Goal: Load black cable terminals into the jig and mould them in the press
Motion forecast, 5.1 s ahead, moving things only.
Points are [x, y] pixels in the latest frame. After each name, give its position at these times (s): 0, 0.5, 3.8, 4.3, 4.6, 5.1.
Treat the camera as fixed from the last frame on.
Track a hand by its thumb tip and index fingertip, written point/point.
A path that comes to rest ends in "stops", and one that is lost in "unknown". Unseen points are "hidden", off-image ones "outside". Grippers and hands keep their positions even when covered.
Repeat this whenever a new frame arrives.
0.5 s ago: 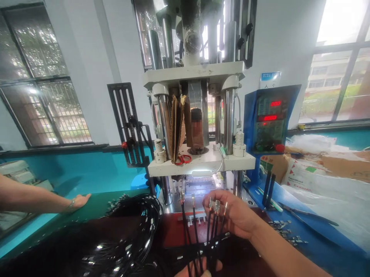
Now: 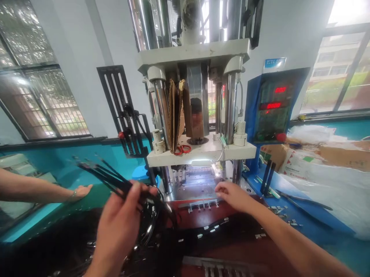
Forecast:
bunch of black cables with moulded plugs: [124, 189] [139, 192] hidden hidden hidden hidden
bunch of black cables with white labels: hidden hidden [206, 204] [206, 201] [198, 213] [205, 198]
left hand: [139, 185]/[143, 187] [136, 185]/[129, 198] unknown
right hand: [217, 194]/[217, 195] [205, 202]/[205, 204] [212, 164]/[213, 165] [208, 176]/[205, 177] unknown

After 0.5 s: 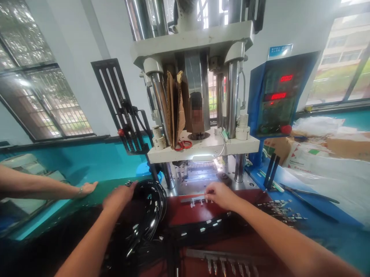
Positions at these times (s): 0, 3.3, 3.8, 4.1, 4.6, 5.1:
bunch of black cables with white labels: hidden [209, 198] [208, 195] [200, 207] [207, 193] [208, 195]
right hand: [207, 197]/[206, 199] [213, 159]/[215, 160] [209, 171]/[207, 172] unknown

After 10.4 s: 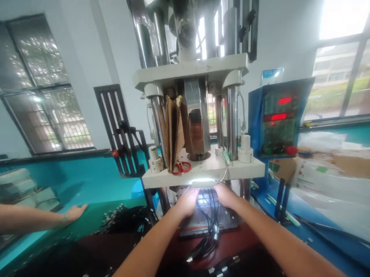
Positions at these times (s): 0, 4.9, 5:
bunch of black cables with white labels: [212, 225] [207, 234] [203, 234]
left hand: [194, 201]/[202, 190] [195, 224]/[196, 217] [190, 243]/[194, 232]
right hand: [212, 194]/[210, 191] [218, 217]/[218, 219] [218, 217]/[220, 217]

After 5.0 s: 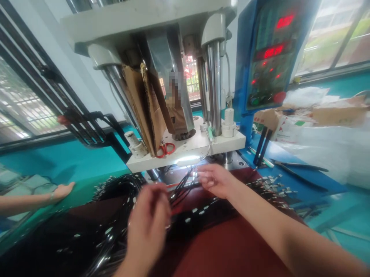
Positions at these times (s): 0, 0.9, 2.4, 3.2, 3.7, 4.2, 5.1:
bunch of black cables with metal terminals: [194, 215] [189, 213] [185, 204] [182, 208] [184, 202] [182, 199] [190, 207]
left hand: [168, 194]/[172, 185] [181, 220]/[182, 217] [180, 224]/[180, 215] [177, 220]/[179, 219] [175, 209]/[179, 213] [175, 207]/[180, 213] [180, 222]/[179, 220]
right hand: [198, 169]/[200, 169] [208, 202]/[207, 206] [201, 199]/[199, 203] [202, 202]/[201, 207] [202, 204]/[195, 202] [200, 191]/[198, 197] [210, 210]/[207, 207]

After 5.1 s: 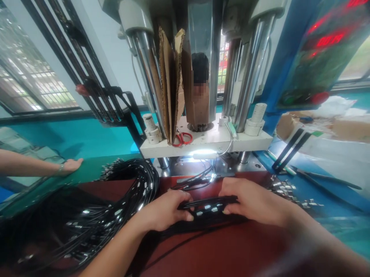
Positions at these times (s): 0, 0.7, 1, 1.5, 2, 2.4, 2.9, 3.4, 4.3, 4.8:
bunch of black cables with metal terminals: [208, 204] [208, 203] [208, 197] [206, 196] [218, 203] [215, 197] [206, 197] [236, 213] [196, 167] [204, 174]
left hand: [193, 218]/[190, 214] [192, 216]/[192, 213] [190, 213]/[190, 209] [180, 211]/[183, 206] [188, 240]/[193, 228] [176, 224]/[187, 217] [176, 223]/[186, 216] unknown
right hand: [227, 210]/[224, 207] [229, 211]/[222, 200] [232, 204]/[223, 189] [243, 195]/[237, 181] [270, 181]/[263, 185] [270, 221]/[239, 171] outside/[226, 237] [271, 157]/[259, 166] [218, 105]/[214, 86] [215, 104]/[212, 114]

